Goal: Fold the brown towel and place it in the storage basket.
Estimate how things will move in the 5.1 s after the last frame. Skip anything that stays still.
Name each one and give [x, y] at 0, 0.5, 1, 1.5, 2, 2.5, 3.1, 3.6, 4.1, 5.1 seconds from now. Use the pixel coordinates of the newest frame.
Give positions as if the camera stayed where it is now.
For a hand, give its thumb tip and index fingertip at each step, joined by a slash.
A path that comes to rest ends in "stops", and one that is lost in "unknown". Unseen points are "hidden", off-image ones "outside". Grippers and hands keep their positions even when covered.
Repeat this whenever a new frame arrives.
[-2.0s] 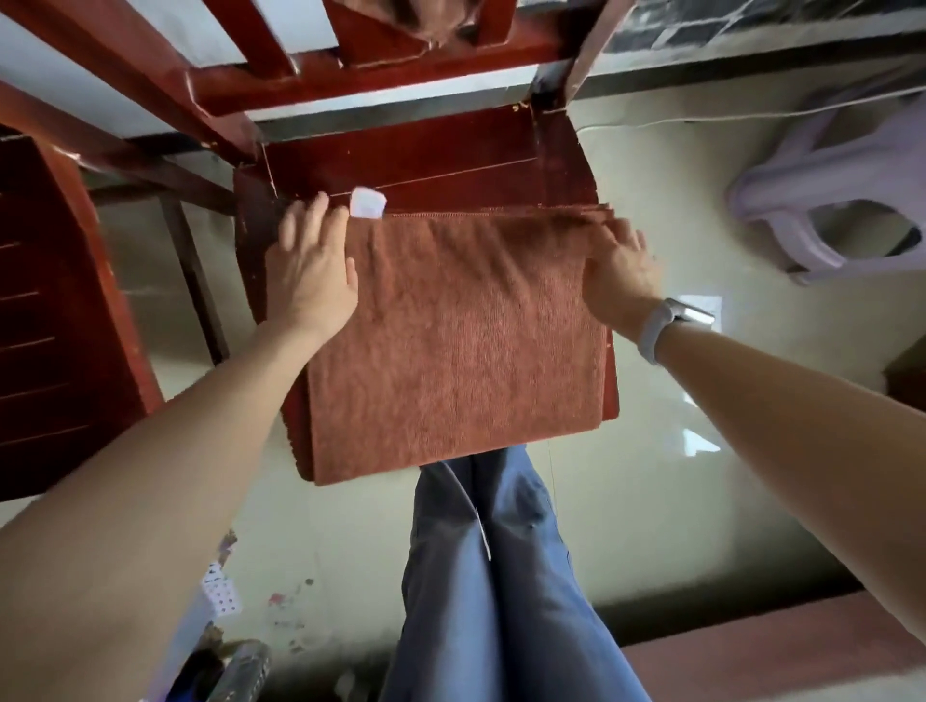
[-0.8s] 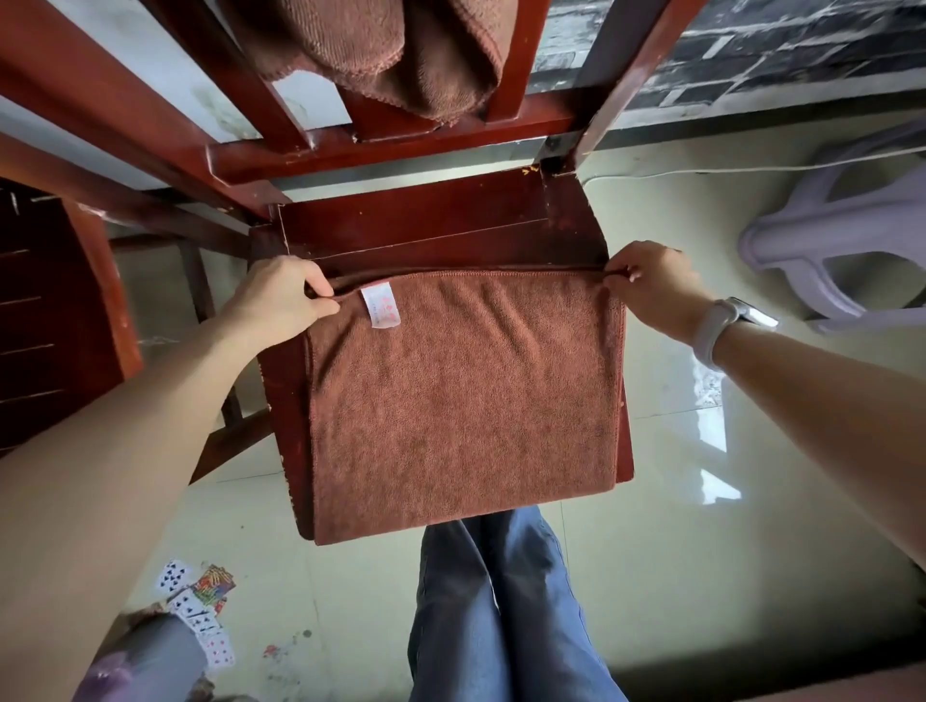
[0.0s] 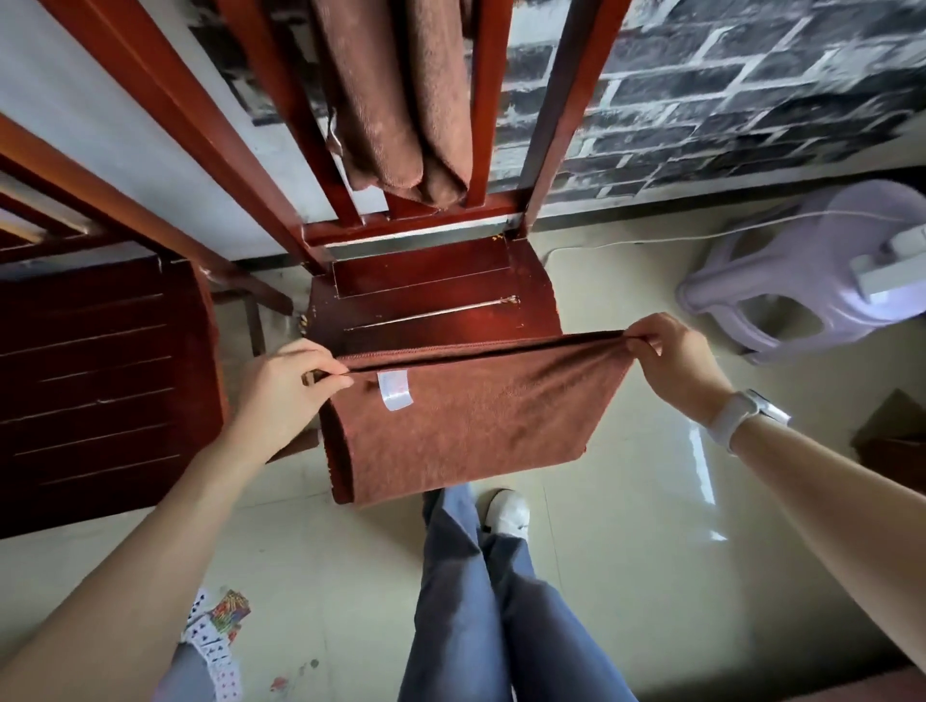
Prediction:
brown towel: [470, 412] [547, 418] [639, 327] [528, 333] [467, 257] [457, 414] [452, 389] [449, 369] stops
left hand: [351, 378]/[347, 370] [338, 422]/[322, 409] [170, 343]/[168, 287] [92, 165]/[115, 166] [190, 329]/[185, 315] [343, 536]/[350, 530] [334, 389]/[335, 391] [325, 328]/[328, 327] [333, 349]/[329, 355] [348, 373]/[332, 350]
right hand: [635, 338]/[625, 332] [841, 326]/[821, 315] outside outside [744, 217]/[729, 209] [609, 487]/[602, 487] [570, 357]/[569, 350] [553, 292]/[553, 288] [548, 316]/[558, 315] [540, 356]/[542, 340]

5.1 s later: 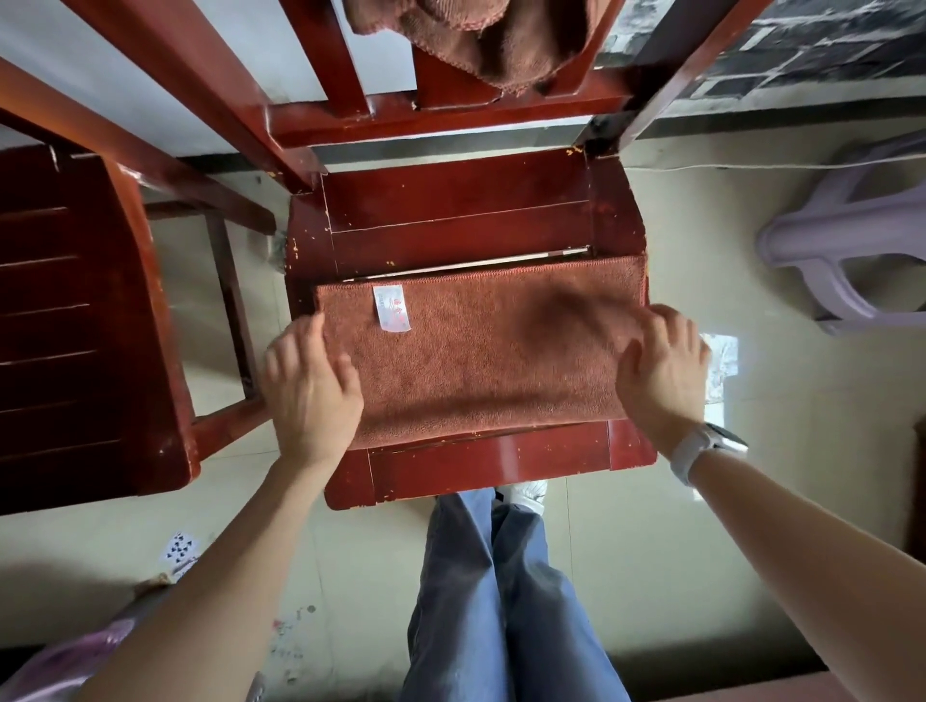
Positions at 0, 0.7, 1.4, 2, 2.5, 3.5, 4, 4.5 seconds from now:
brown towel: [485, 350] [488, 355] [482, 349] [480, 345] [467, 363] [407, 375] [394, 381] [378, 381]
left hand: [345, 349]/[322, 312] [392, 297]/[374, 251] [488, 410]/[475, 365] [527, 422]/[516, 372] [456, 384]/[464, 373] [375, 428]/[364, 412] [329, 449]/[329, 434] [348, 447]/[327, 413]
right hand: [629, 346]/[626, 316] [558, 285]/[560, 243] [636, 331]/[644, 335] [630, 339]/[633, 345] [543, 340]/[549, 336] [356, 307]/[358, 320] [321, 303]/[320, 303] [376, 315]/[340, 301]

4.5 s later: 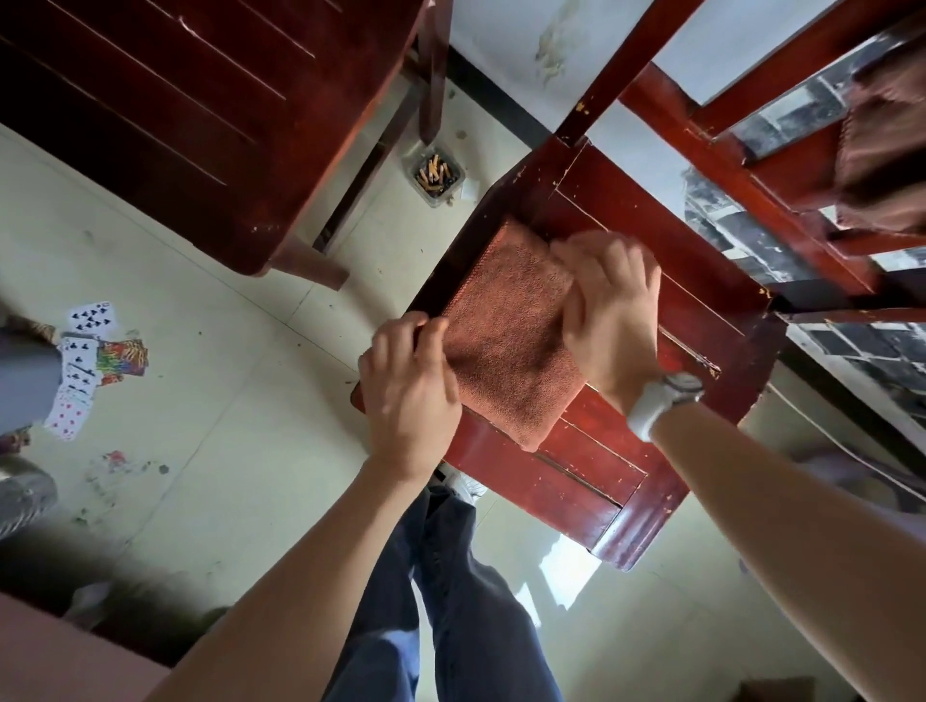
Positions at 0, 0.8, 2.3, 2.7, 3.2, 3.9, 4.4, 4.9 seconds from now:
brown towel: [514, 333] [529, 331] [538, 351] [614, 369] [635, 395] outside outside outside
left hand: [437, 363]/[442, 322] [488, 362]/[483, 309] [530, 272]/[525, 242] [575, 319]/[558, 289] [627, 319]/[613, 308] outside outside outside
right hand: [575, 282]/[551, 247] [564, 342]/[563, 296] [567, 406]/[580, 414] [672, 404]/[675, 409] [694, 435]/[700, 431] outside outside outside

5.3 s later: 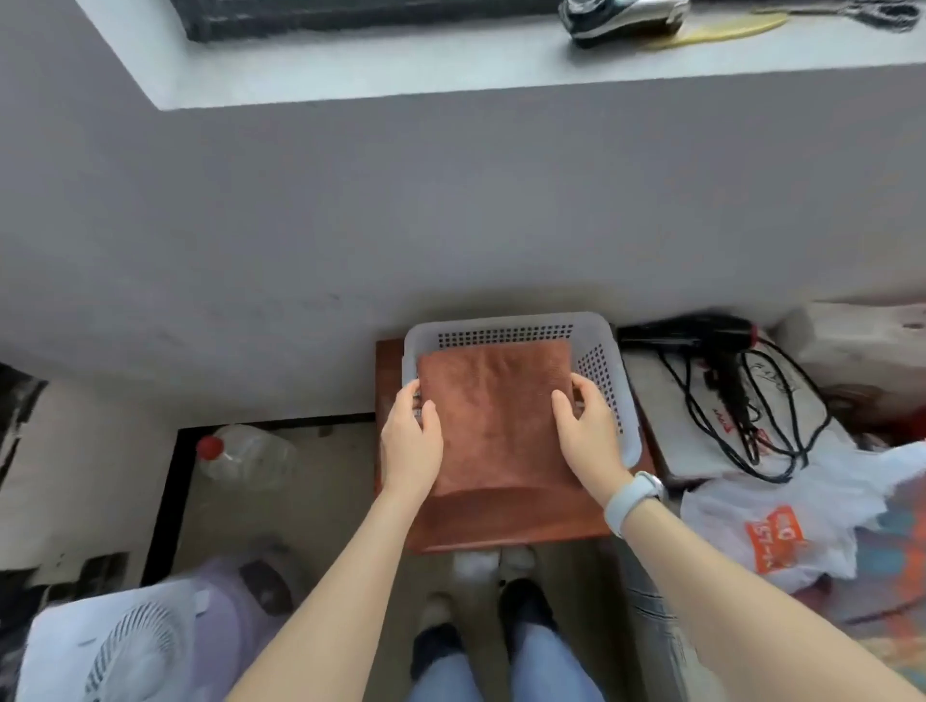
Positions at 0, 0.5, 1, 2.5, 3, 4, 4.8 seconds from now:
brown towel: [496, 417] [494, 407] [491, 396] hidden hidden hidden hidden
left hand: [426, 403]/[419, 379] [432, 389]/[416, 365] [470, 373]/[451, 348] unknown
right hand: [558, 389]/[556, 372] [547, 380]/[555, 359] [501, 387]/[497, 358] unknown

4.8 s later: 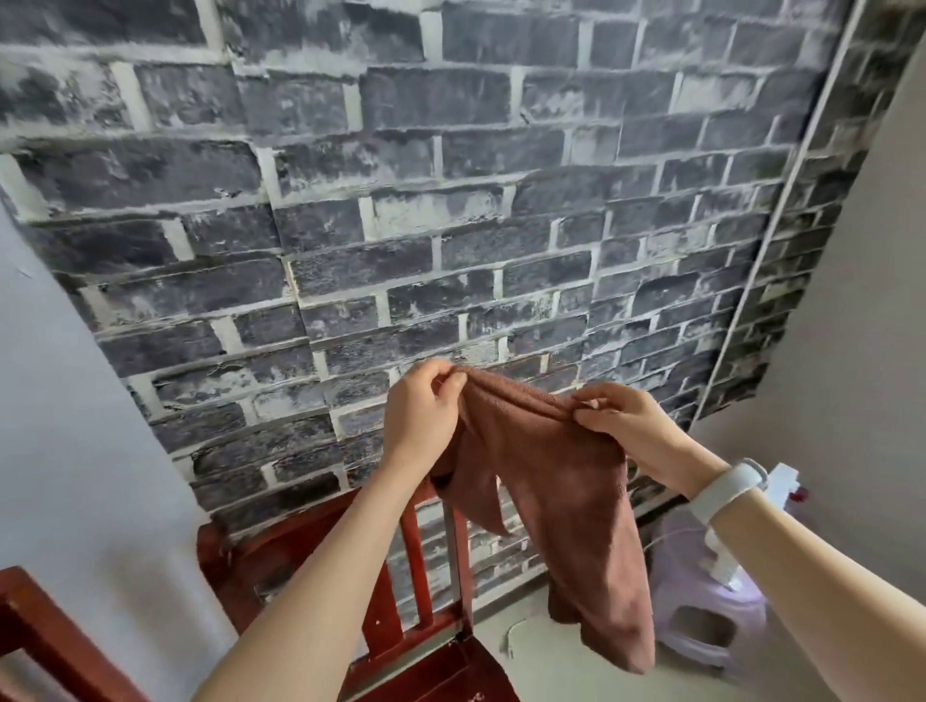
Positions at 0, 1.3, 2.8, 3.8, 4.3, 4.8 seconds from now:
brown towel: [557, 492] [475, 536] [461, 550] [464, 596] outside [406, 650]
left hand: [459, 367]/[457, 363] [466, 380]/[466, 387] [428, 477]/[427, 470] [346, 520]/[356, 522] [321, 679]/[324, 680] [235, 686]/[252, 662]
right hand: [572, 419]/[566, 406] [488, 520]/[495, 518] [499, 472]/[492, 488] [593, 486]/[596, 484] [573, 638]/[579, 647] [530, 567]/[519, 562]

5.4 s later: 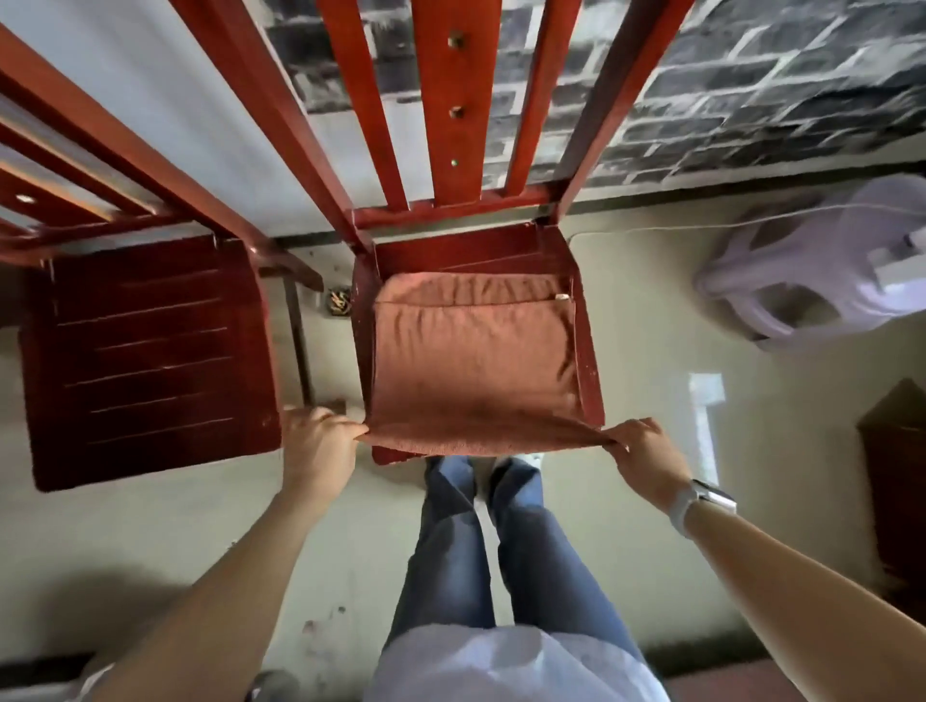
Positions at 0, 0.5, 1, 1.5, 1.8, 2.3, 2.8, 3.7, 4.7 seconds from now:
brown towel: [475, 365] [472, 363] [477, 364] [477, 364] [477, 371] [487, 398] [589, 362] [855, 354] [501, 151]
left hand: [338, 460]/[362, 443] [393, 385]/[400, 377] [396, 315]/[391, 308] [402, 303]/[400, 303] [390, 304]/[384, 300] [365, 346]/[365, 343] [335, 332]/[324, 323] unknown
right hand: [611, 446]/[596, 442] [574, 405]/[556, 399] [559, 304]/[555, 292] [562, 297]/[556, 297] [578, 302]/[581, 301] [654, 354]/[638, 343] [885, 284]/[846, 281] unknown

